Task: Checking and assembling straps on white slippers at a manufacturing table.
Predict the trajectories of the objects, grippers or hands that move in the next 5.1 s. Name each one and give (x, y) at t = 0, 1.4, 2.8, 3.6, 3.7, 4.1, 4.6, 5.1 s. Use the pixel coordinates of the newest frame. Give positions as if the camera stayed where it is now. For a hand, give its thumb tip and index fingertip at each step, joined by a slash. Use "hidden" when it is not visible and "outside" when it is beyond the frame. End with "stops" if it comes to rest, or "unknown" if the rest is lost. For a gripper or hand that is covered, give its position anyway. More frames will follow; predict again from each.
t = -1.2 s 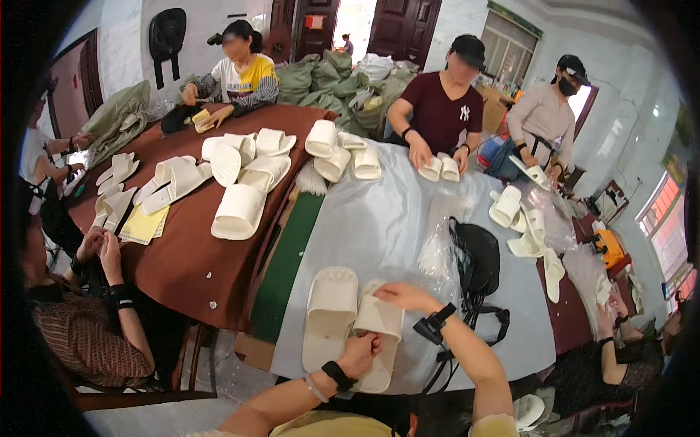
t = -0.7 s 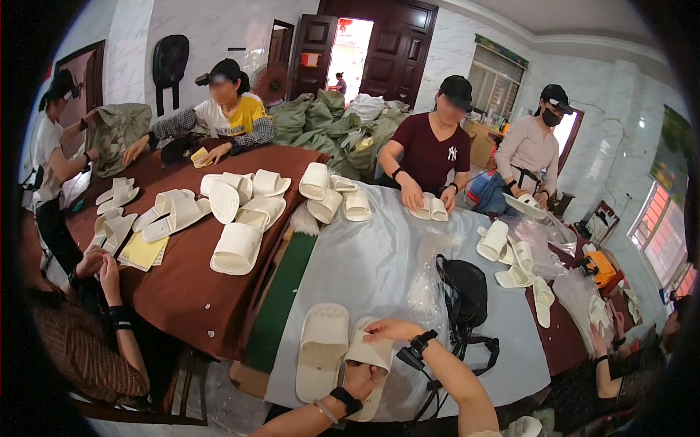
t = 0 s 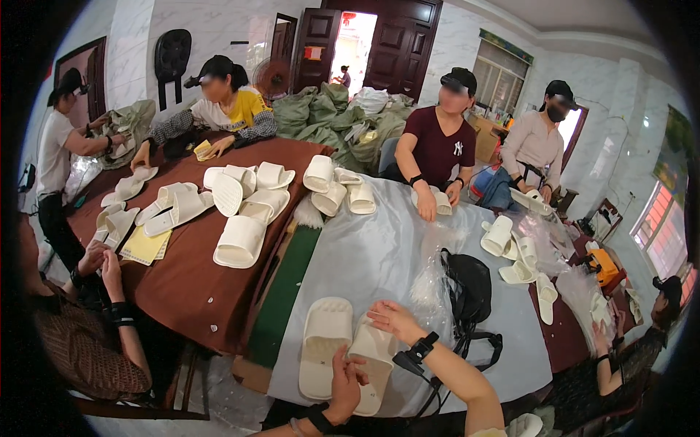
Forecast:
white slipper: (325, 347) (325, 347) (326, 352) (320, 365) (323, 381) (318, 392) (319, 389) (335, 385)
white slipper: (371, 363) (371, 363) (371, 363) (367, 376) (375, 382) (368, 395) (371, 392) (385, 387)
thin clear plastic tie: hidden (350, 338) hidden (365, 329) (360, 338) (359, 350) (365, 349) (370, 358)
left hand: (352, 364)/(347, 350) (348, 344)/(347, 345) (336, 331)/(338, 328) (357, 335)/(356, 332) (356, 349)/(355, 345) (356, 358)/(357, 353) (350, 349)/(352, 345) (369, 355)/(368, 350)
right hand: (378, 304)/(375, 305) (351, 330)/(348, 331) (338, 317)/(335, 316) (376, 329)/(374, 322) (372, 337)/(369, 329) (367, 354)/(369, 341) (386, 345)/(384, 347) (379, 364)/(374, 360)

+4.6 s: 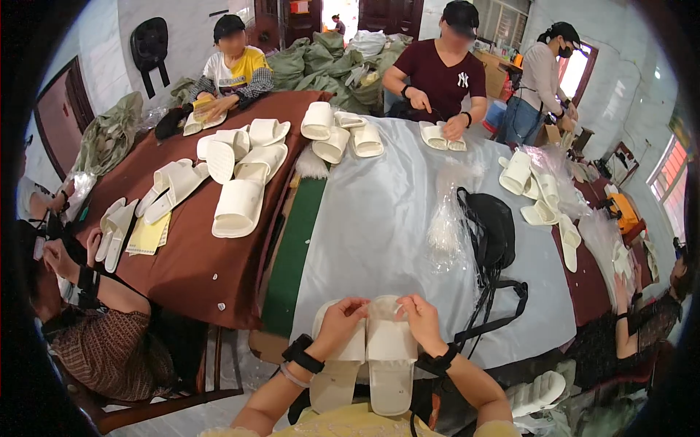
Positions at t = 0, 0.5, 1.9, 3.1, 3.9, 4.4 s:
white slipper: (337, 356) (354, 350) (353, 343) stops
white slipper: (392, 354) (407, 347) (408, 331) stops
thin clear plastic tie: (383, 307) (388, 316) (392, 323) stops
left hand: (366, 309)/(369, 304) (387, 313)/(386, 307) (386, 323)/(385, 319) stops
right hand: (405, 301)/(403, 303) (399, 322)/(393, 318) (399, 327)/(399, 322) stops

